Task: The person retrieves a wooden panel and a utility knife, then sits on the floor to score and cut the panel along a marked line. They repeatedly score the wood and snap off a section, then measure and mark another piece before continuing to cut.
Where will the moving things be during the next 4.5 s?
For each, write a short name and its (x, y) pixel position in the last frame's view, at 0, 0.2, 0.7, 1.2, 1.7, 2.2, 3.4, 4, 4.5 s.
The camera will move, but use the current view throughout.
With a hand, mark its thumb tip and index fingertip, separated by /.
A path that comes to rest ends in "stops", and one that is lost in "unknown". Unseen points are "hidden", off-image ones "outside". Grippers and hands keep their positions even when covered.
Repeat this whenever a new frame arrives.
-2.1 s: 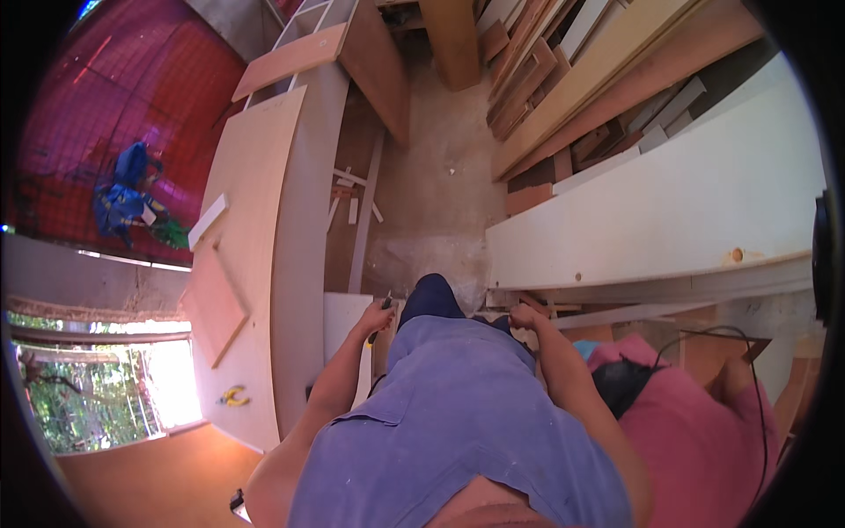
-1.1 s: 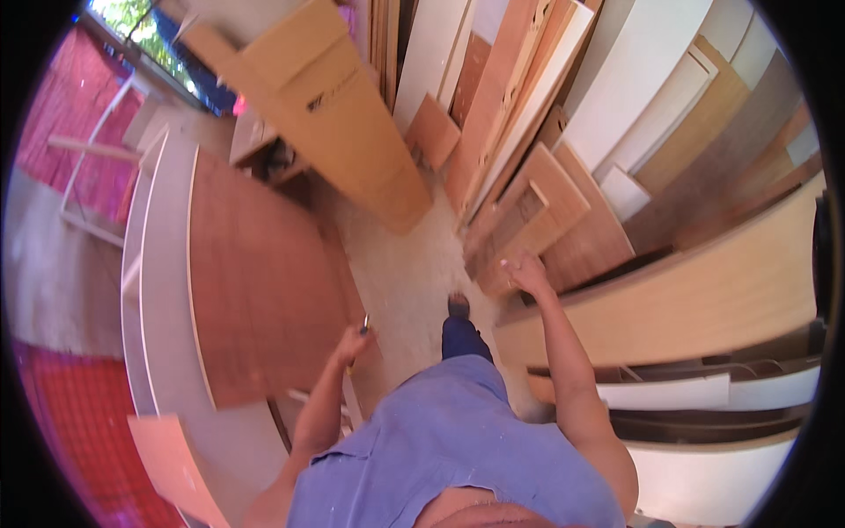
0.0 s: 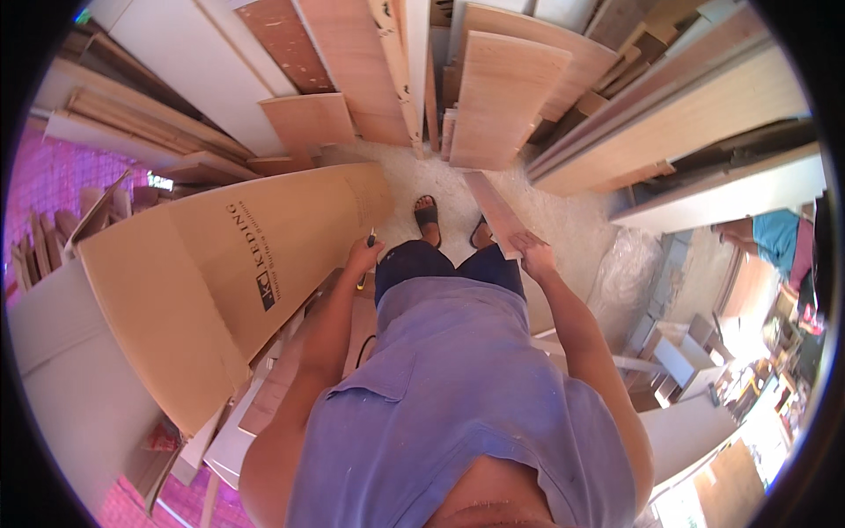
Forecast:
narrow wooden plank with handwriting: (496, 214) (529, 243) (626, 308) (701, 363) (769, 366) (794, 355) hidden hidden hidden
yellow and black utility knife: (368, 251) (409, 226) (488, 201) (575, 188) (749, 317) (788, 340) hidden hidden hidden
left hand: (383, 243)/(377, 248) (421, 231)/(410, 233) (506, 207)/(494, 206) (585, 205)/(572, 199) (748, 327)/(747, 324) (784, 349)/(785, 346) unknown
right hand: (526, 256)/(511, 239) (556, 308)/(547, 285) (627, 325)/(635, 318) (707, 376)/(711, 375) (769, 379)/(772, 380) (793, 360)/(793, 359) (811, 315)/(810, 313) unknown

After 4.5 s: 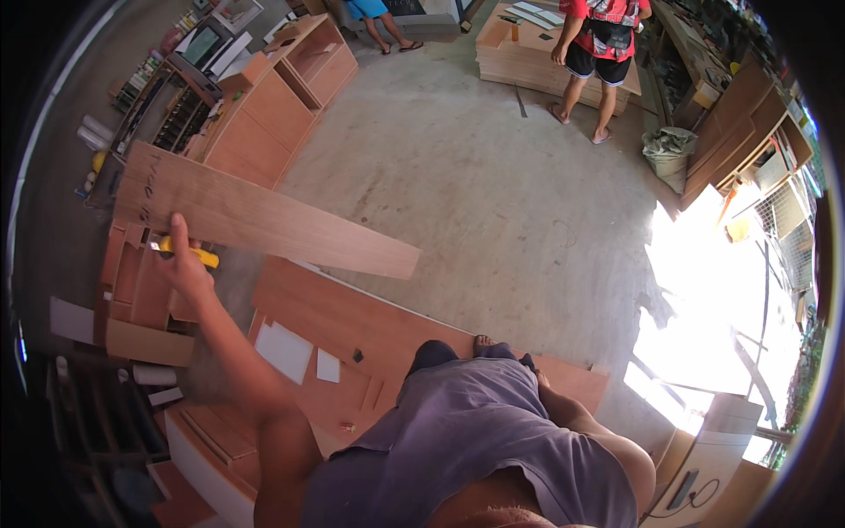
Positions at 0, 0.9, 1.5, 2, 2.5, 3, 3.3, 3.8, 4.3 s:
narrow wooden plank with handwriting: (271, 220) (414, 47) (413, 13) outside outside outside outside outside outside
yellow and black utility knife: (189, 252) (381, 37) (383, 21) outside outside outside outside hidden hidden
left hand: (183, 210)/(181, 212) (392, 42)/(389, 36) (390, 22)/(391, 24) outside outside outside outside outside outside
right hand: (520, 372)/(529, 377) (402, 64)/(402, 66) (422, 7)/(422, 14) outside (491, 5)/(496, 11) outside outside outside outside

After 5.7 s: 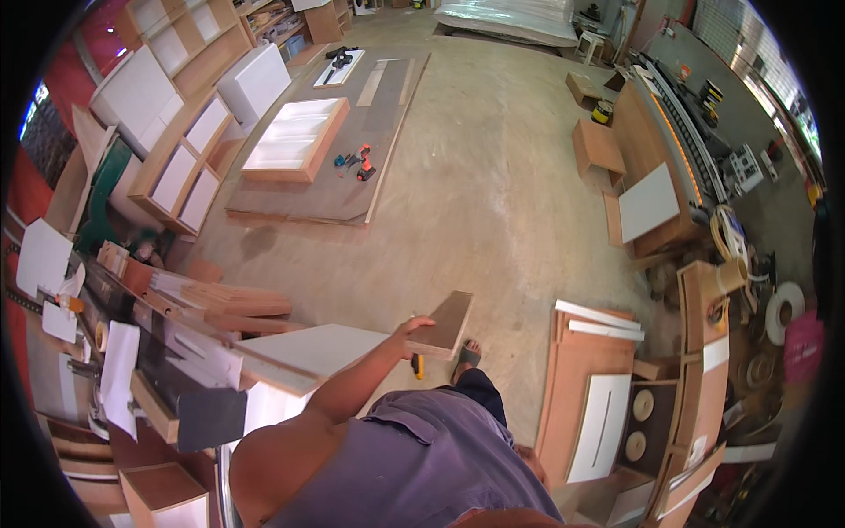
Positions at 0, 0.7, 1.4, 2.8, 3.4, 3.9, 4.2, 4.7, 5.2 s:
narrow wooden plank with handwriting: (442, 325) (416, 192) (411, 102) (412, 64) stops
yellow and black utility knife: (417, 363) (414, 157) (415, 62) (423, 33) (462, 16) (469, 15) (472, 14) (435, 18) (391, 83)
left hand: (437, 319)/(445, 325) (416, 145)/(419, 153) (414, 60)/(413, 67) (435, 38)/(436, 42) (462, 24)/(464, 26) (477, 28)/(475, 32) (473, 22)/(473, 24) (439, 25)/(441, 27) (392, 91)/(386, 91)
right hand: (502, 465)/(501, 461) (545, 165)/(542, 174) (505, 78)/(507, 82) (493, 35)/(496, 39) (469, 26)/(471, 29) (464, 37)/(465, 40) (464, 31)/(466, 34) (456, 30)/(458, 32) (420, 69)/(422, 71)

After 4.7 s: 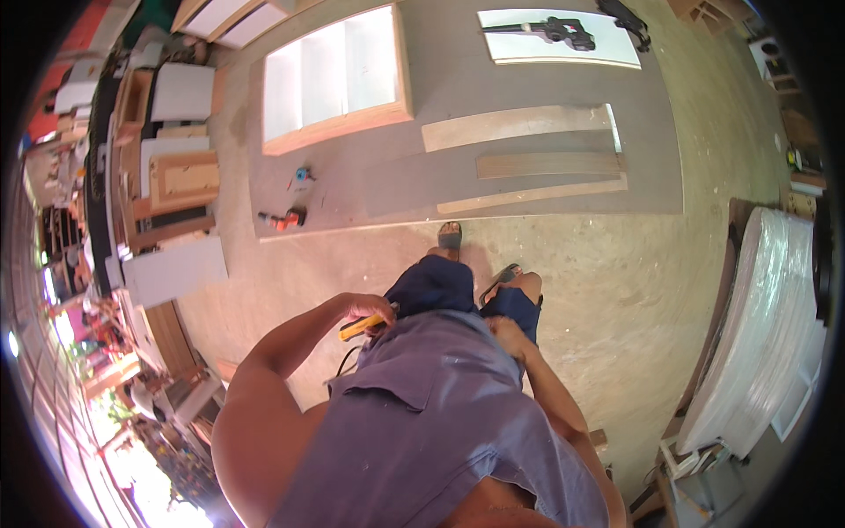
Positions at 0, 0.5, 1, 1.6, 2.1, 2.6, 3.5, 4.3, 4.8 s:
yellow and black utility knife: (364, 323) (462, 148) (455, 122) stops
left hand: (395, 318)/(391, 322) (450, 155)/(455, 142) (472, 162)/(477, 147) (472, 180)/(474, 165) (474, 180)/(477, 167) (472, 181)/(471, 167) (468, 180)/(467, 169) stops
right hand: (480, 329)/(483, 329) (526, 188)/(532, 191) (543, 155)/(571, 171) (544, 161)/(572, 173) (551, 165)/(578, 174) stops

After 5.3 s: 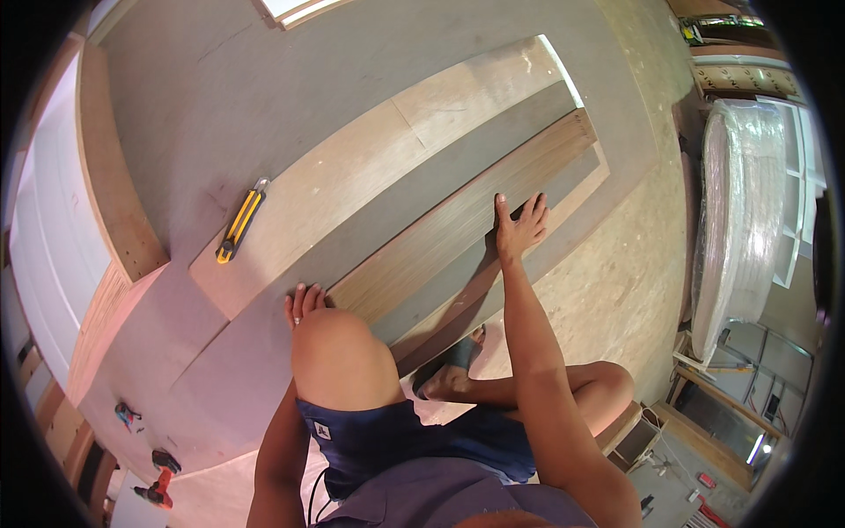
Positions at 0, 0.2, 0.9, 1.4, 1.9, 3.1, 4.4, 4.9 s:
narrow wooden plank with handwriting: (465, 218) (460, 229) (451, 226) (434, 252) (444, 251) (435, 244) (480, 204) (480, 204)
yellow and black utility knife: (242, 222) (242, 222) (242, 222) (242, 222) (242, 222) (242, 222) (241, 212) (483, 112)
left hand: (329, 303)/(321, 292) (332, 305)/(323, 291) (265, 337)/(238, 322) (257, 331)/(238, 315) (257, 336)/(238, 317) (265, 335)/(238, 321) (248, 213)/(234, 193) (483, 93)/(488, 94)
right hand: (497, 196)/(536, 193) (499, 198)/(537, 194) (492, 216)/(524, 190) (404, 302)/(359, 257) (413, 300)/(371, 267) (409, 305)/(366, 269) (475, 196)/(525, 160) (473, 204)/(527, 169)

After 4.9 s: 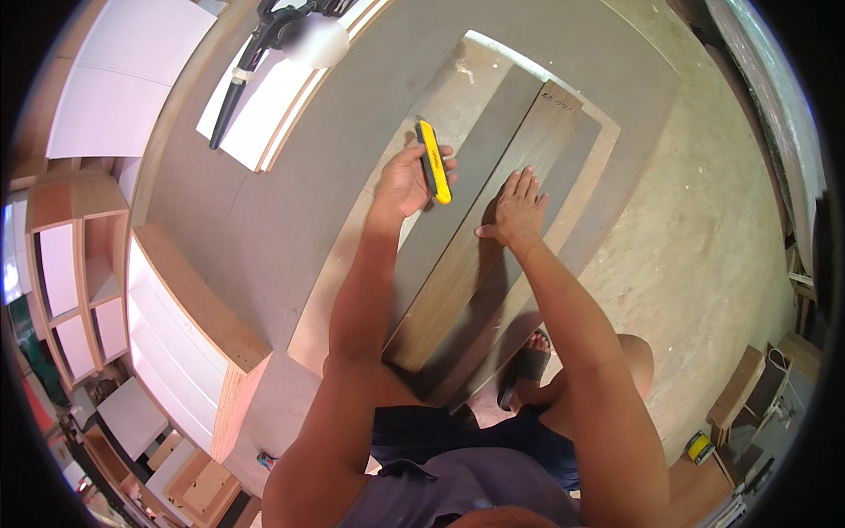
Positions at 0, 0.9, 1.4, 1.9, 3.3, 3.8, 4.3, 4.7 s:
yellow and black utility knife: (433, 161) (436, 298) (430, 306) (426, 318) (440, 340) (433, 288) (487, 132) (535, 93)
left hand: (424, 144)/(436, 136) (445, 307)/(430, 287) (445, 340)/(433, 330) (436, 333)/(422, 327) (434, 338)/(424, 328) (419, 282)/(422, 268) (499, 125)/(487, 119) (529, 101)/(528, 92)
right hand: (482, 233)/(522, 175) (455, 230)/(479, 189) (438, 277)/(420, 293) (423, 289)/(408, 309) (436, 298)/(416, 325) (467, 229)/(484, 199) (483, 223)/(522, 160) (483, 227)/(522, 165)

